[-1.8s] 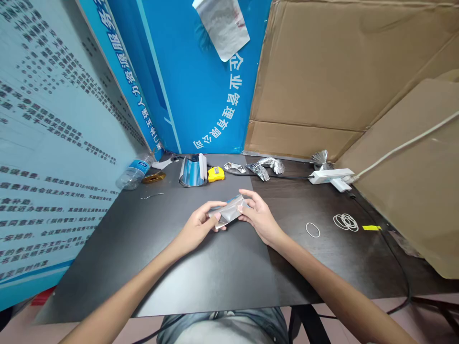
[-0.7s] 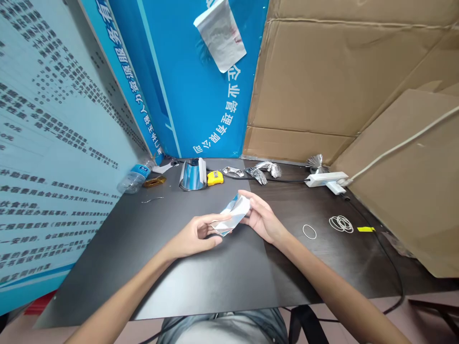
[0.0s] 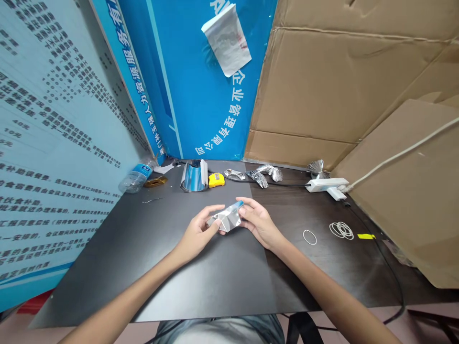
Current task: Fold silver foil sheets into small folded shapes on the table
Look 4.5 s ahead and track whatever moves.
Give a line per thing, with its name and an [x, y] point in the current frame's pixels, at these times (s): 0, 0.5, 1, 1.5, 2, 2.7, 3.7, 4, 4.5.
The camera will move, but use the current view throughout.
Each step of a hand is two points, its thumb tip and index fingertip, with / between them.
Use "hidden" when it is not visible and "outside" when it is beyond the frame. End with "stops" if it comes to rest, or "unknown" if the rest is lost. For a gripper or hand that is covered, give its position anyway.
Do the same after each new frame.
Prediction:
silver foil sheet: [229, 218] [224, 234] [230, 238] [233, 241] [234, 229] [239, 205] [237, 200] [232, 199] [232, 198]
left hand: [222, 220]/[224, 208] [228, 221]/[219, 233] [235, 219]/[231, 221] [235, 224]/[234, 215] [229, 209]/[229, 215] [228, 216]/[227, 219] [229, 218]/[228, 220] stops
right hand: [241, 210]/[238, 200] [232, 220]/[233, 201] [233, 221]/[238, 220] [234, 221]/[238, 198] [233, 222]/[237, 200] [240, 216]/[235, 221] [231, 221]/[229, 221] [232, 219]/[232, 219] [231, 219]/[231, 218]

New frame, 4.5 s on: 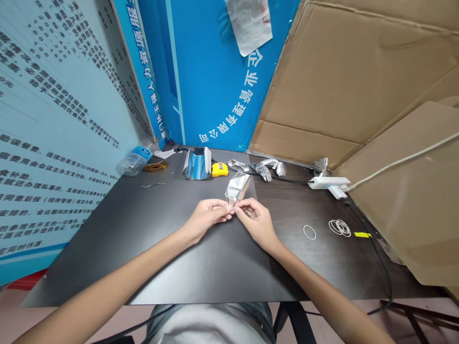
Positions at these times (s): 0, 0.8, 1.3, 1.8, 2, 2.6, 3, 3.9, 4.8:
silver foil sheet: [237, 188] [238, 188] [234, 187] [237, 189] [233, 194] [228, 206] [225, 209] [234, 224] [233, 226]
left hand: [235, 208]/[234, 209] [237, 211]/[234, 211] [236, 210]/[230, 209] [235, 208]/[232, 209] [230, 200]/[229, 210] [218, 195]/[227, 195] [229, 202]/[223, 201] [230, 203]/[233, 215] [234, 207]/[231, 213]
right hand: [236, 209]/[236, 208] [235, 209]/[239, 206] [235, 207]/[236, 210] [236, 209]/[237, 213] [234, 214]/[237, 217] [235, 221]/[237, 224] [228, 227]/[231, 231] [240, 205]/[239, 206] [238, 207]/[239, 202]

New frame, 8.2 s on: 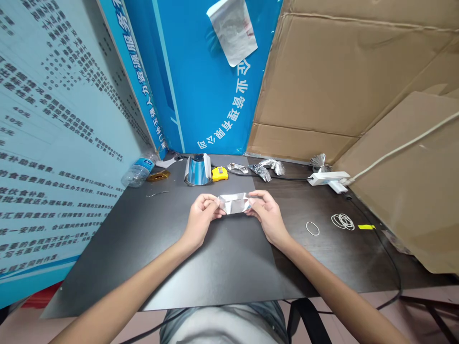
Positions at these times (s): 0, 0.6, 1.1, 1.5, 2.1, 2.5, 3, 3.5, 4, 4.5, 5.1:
silver foil sheet: [235, 204] [235, 204] [236, 207] [235, 208] [239, 215] [239, 218] [238, 213] [235, 211] [237, 206] [238, 207] [236, 211]
left hand: [221, 200]/[216, 201] [224, 200]/[221, 189] [229, 201]/[229, 205] [227, 202]/[229, 197] [231, 211]/[238, 204] [230, 217]/[240, 211] [231, 215]/[238, 206] [230, 208]/[234, 208] [232, 207]/[236, 208] [232, 207]/[237, 207] [233, 212]/[239, 210]
right hand: [250, 199]/[250, 196] [251, 199]/[247, 197] [248, 200]/[248, 197] [246, 204]/[246, 200] [249, 206]/[252, 203] [251, 213]/[254, 210] [250, 205]/[249, 203] [251, 207]/[246, 207] [247, 203]/[242, 202] [242, 204]/[238, 206] [244, 208]/[239, 210]

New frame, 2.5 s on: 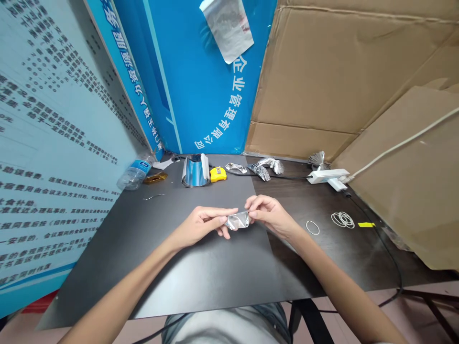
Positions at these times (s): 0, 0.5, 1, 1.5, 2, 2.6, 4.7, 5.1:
silver foil sheet: [237, 221] [236, 215] [234, 212] [236, 208] [236, 209] [234, 213] [282, 185] [258, 189]
banded bundle of folded foil: [260, 171] [260, 171] [260, 171] [260, 171] [260, 171] [260, 171] [263, 168] [248, 191]
left hand: [228, 220]/[238, 213] [229, 218]/[237, 208] [228, 210]/[233, 210] [231, 209]/[235, 209] [231, 209]/[235, 209] [231, 215]/[238, 212] [258, 169]/[259, 167] [250, 193]/[242, 193]
right hand: [249, 215]/[252, 212] [249, 207]/[247, 205] [250, 208]/[245, 209] [245, 204]/[241, 203] [240, 206]/[236, 207] [243, 209]/[237, 212] [290, 175]/[293, 171] [270, 191]/[262, 188]

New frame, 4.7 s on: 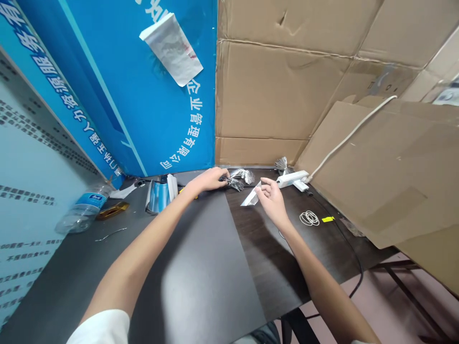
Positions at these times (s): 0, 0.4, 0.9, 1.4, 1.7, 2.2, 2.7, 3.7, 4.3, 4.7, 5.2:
silver foil sheet: [252, 197] [227, 207] [228, 220] [227, 222] [227, 221] [224, 222] [223, 225] hidden hidden hidden hidden
banded bundle of folded foil: [233, 182] [218, 210] [218, 226] [216, 229] [216, 225] [214, 227] [213, 230] [211, 227] [210, 228] [208, 232] [210, 233]
left hand: [229, 184]/[229, 181] [220, 212]/[213, 212] [220, 230]/[213, 228] [222, 235]/[221, 229] [218, 222]/[222, 223] [215, 227]/[222, 222] [220, 222]/[222, 229] [207, 234]/[193, 210] [208, 239]/[200, 214] [207, 244]/[203, 216] [206, 240]/[208, 219]
right hand: [257, 187]/[260, 182] [238, 208]/[231, 205] [225, 221]/[223, 218] [222, 225]/[225, 208] [219, 228]/[222, 207] [220, 229]/[216, 219] [220, 229]/[215, 222] [221, 231]/[221, 206] [220, 235]/[217, 213] [219, 237]/[209, 223] [219, 237]/[208, 228]

